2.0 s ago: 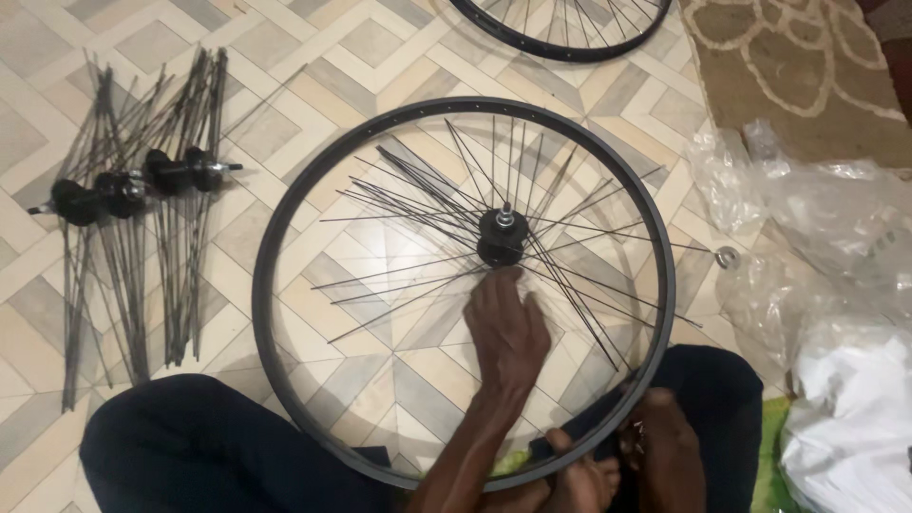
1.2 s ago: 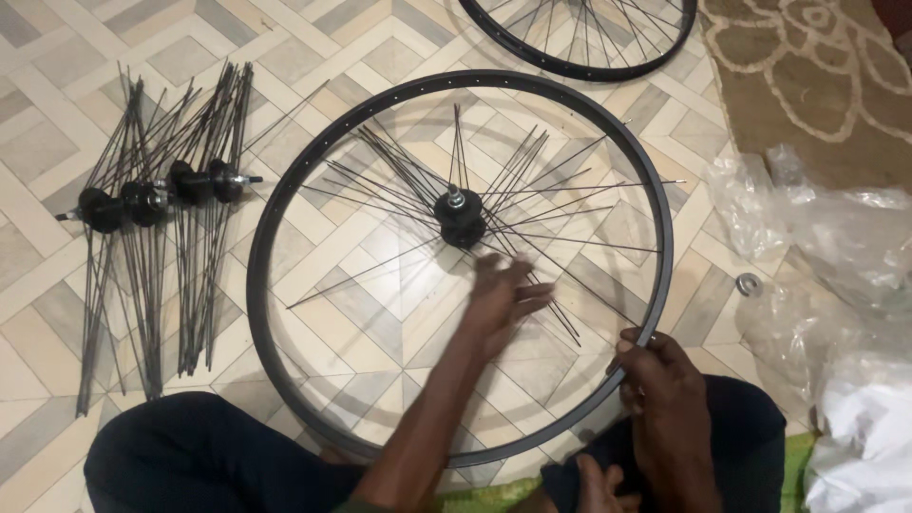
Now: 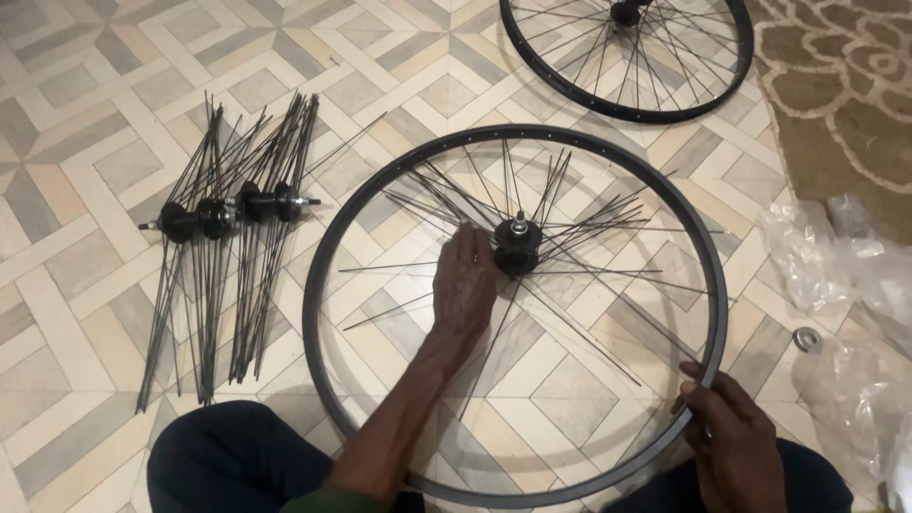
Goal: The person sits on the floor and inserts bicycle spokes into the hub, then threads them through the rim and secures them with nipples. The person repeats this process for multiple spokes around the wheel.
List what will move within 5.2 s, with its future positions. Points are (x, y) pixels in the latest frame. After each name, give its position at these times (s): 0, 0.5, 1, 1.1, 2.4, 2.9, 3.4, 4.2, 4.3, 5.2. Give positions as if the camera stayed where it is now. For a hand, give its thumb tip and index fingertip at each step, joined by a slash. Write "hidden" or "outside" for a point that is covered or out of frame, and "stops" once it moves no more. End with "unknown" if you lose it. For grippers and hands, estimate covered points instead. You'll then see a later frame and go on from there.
left hand: (482, 260)/(479, 231) (469, 268)/(476, 251) (590, 341)/(574, 328) (607, 347)/(598, 345) (665, 339)/(652, 340) (669, 346)/(656, 346) (666, 348)/(653, 347) (684, 374)/(679, 319) (682, 371)/(679, 315) (691, 357)/(680, 315)
right hand: (691, 392)/(681, 374) (691, 390)/(679, 368) (689, 380)/(671, 365) (688, 378)/(671, 357) (726, 395)/(722, 381) (708, 391)/(714, 385) (706, 392)/(714, 382) (686, 381)/(683, 368) (685, 381)/(683, 366) (677, 378)/(679, 366)

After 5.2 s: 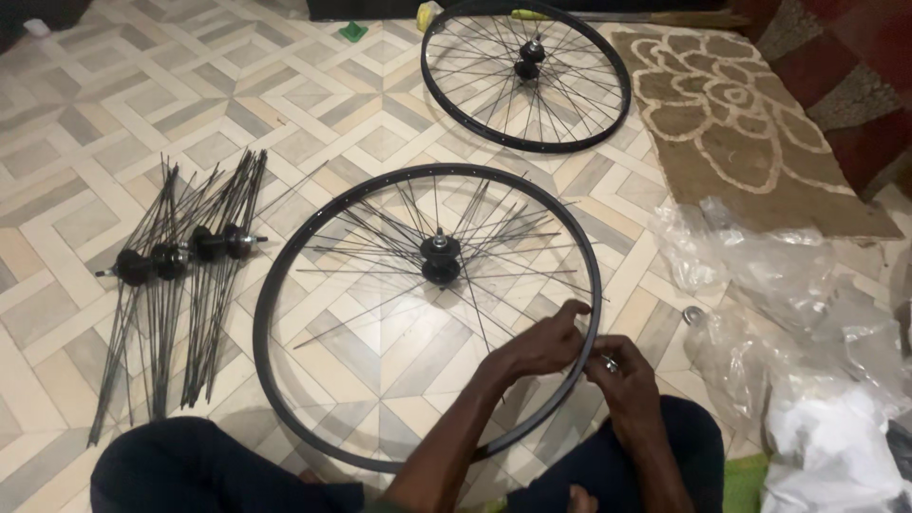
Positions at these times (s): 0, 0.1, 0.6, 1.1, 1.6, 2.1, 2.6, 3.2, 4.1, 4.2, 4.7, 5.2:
handful of small silver spoke nipples: (610, 365) (609, 365) (609, 372) (605, 374) (605, 377) (608, 350) (611, 324) hidden hidden hidden hidden hidden
left hand: (592, 338)/(585, 307) (588, 339)/(582, 309) (578, 352)/(583, 314) (578, 350)/(581, 315) (573, 347)/(579, 318) (554, 329)/(557, 293) (549, 340)/(551, 342) (563, 325)/(554, 325) (571, 311)/(556, 310) (574, 315)/(559, 313) (560, 307)/(556, 311) (561, 310)/(556, 312)
right hand: (589, 361)/(591, 351) (587, 361)/(589, 353) (584, 367)/(584, 362) (583, 372)/(590, 363) (584, 374)/(590, 363) (590, 374)/(590, 357) (621, 323)/(612, 307) (616, 345)/(605, 341) (604, 345)/(602, 337) (605, 345)/(603, 338) (600, 346)/(600, 335) (595, 342)/(595, 335)

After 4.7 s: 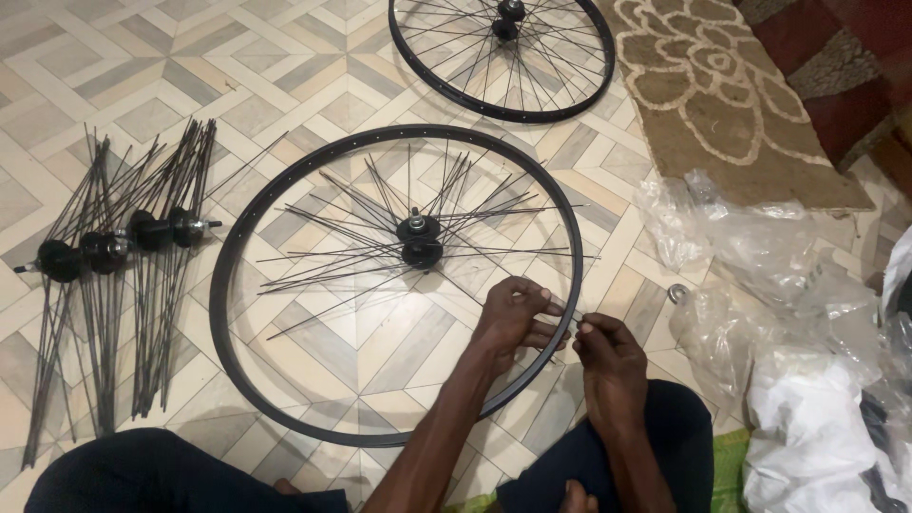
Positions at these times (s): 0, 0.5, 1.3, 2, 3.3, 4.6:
left hand: (546, 290)/(541, 293) (547, 292)/(541, 294) (545, 293)/(537, 296) (539, 293)/(536, 300) (489, 270)/(482, 242) (434, 265)/(447, 273)
right hand: (587, 328)/(586, 316) (581, 325)/(581, 317) (583, 321)/(583, 309) (582, 318)/(576, 317) (563, 340)/(560, 324) (563, 331)/(559, 315)

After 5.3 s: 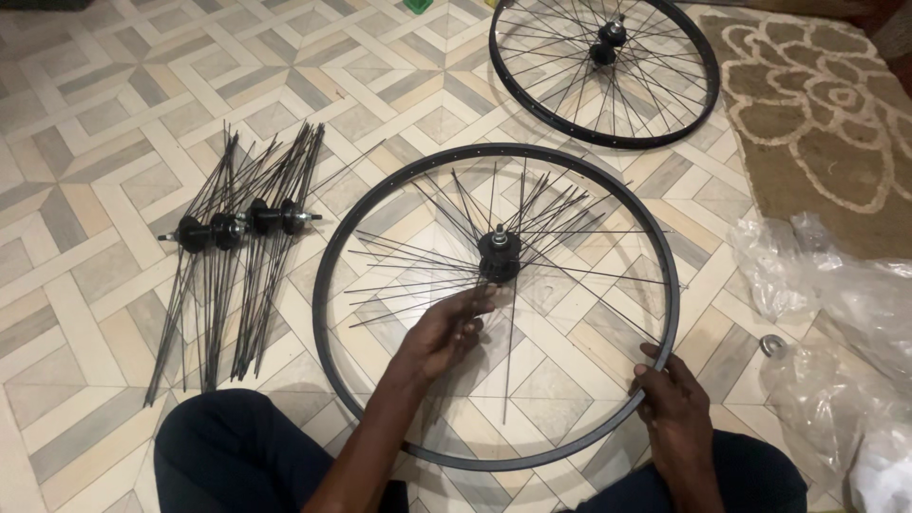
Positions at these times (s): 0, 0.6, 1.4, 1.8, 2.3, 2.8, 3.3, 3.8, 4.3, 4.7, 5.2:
left hand: (470, 297)/(488, 292) (599, 343)/(560, 325) (632, 339)/(621, 344) (636, 336)/(627, 346) (639, 332)/(635, 340) (646, 332)/(643, 346) (642, 337)/(641, 352) (642, 340)/(641, 355) (640, 340)/(636, 354) (640, 344)/(615, 355) (658, 355)/(655, 320)
right hand: (637, 369)/(638, 350) (643, 364)/(641, 347) (703, 389)/(698, 375) (694, 379)/(688, 372) (692, 381)/(686, 372) (686, 381)/(678, 370) (681, 376)/(686, 368) (676, 384)/(682, 378) (671, 382)/(679, 376) (670, 375)/(673, 370) (663, 375)/(663, 364)

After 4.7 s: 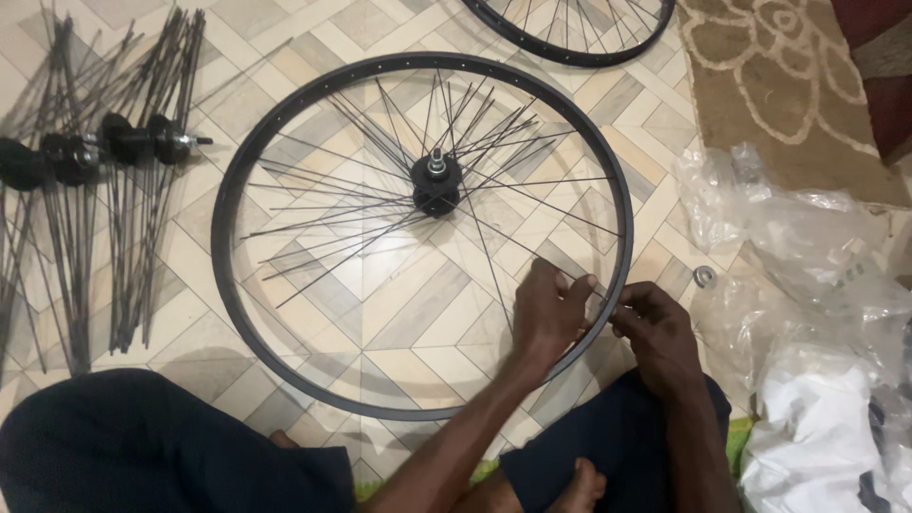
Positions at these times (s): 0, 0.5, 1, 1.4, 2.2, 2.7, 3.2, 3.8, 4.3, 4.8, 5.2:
left hand: (588, 280)/(562, 292) (606, 292)/(604, 255) (599, 283)/(598, 250) (603, 288)/(603, 238) (595, 283)/(600, 242) (541, 278)/(514, 246) (584, 287)/(575, 293) (586, 264)/(575, 269) (586, 267)/(573, 270) (584, 269)/(574, 273) (583, 275)/(553, 273)
right hand: (613, 309)/(616, 304) (607, 310)/(607, 298) (608, 307)/(606, 297) (607, 308)/(604, 296) (603, 308)/(599, 298) (603, 306)/(602, 299) (655, 296)/(649, 280) (647, 298)/(638, 287) (613, 307)/(619, 298) (610, 310)/(615, 299) (608, 309)/(610, 298)

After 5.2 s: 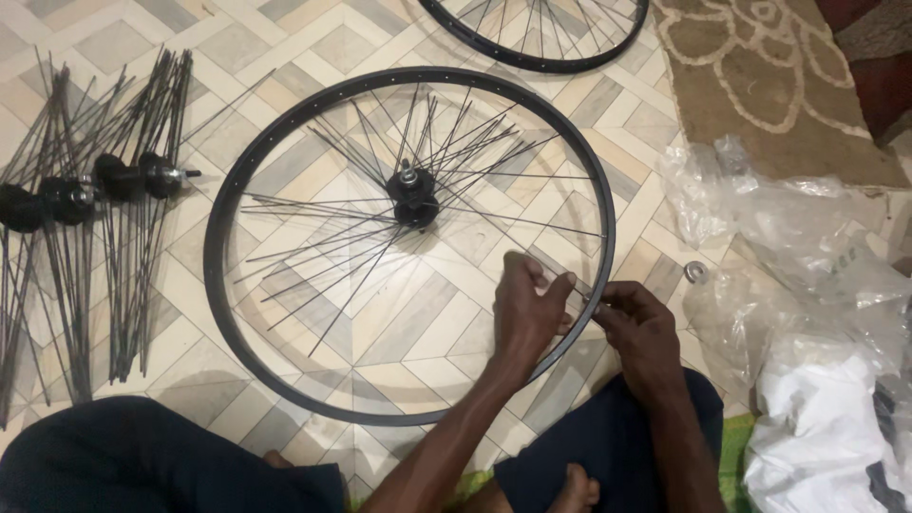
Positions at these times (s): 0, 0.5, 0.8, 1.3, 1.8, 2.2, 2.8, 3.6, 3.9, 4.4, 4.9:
left hand: (568, 279)/(538, 279) (582, 290)/(591, 253) (580, 285)/(589, 238) (589, 284)/(591, 236) (580, 279)/(587, 243) (585, 287)/(589, 237) (426, 266)/(401, 221) (423, 280)/(395, 239) (406, 265)/(401, 254) (421, 274)/(408, 248) (475, 261)/(439, 258)
right hand: (597, 311)/(599, 300) (592, 311)/(595, 295) (591, 310)/(594, 295) (588, 310)/(588, 298) (589, 307)/(591, 295) (586, 308)/(586, 296) (593, 303)/(588, 297) (584, 306)/(586, 296) (584, 308)/(586, 299) (582, 311)/(583, 298) (591, 307)/(588, 283)

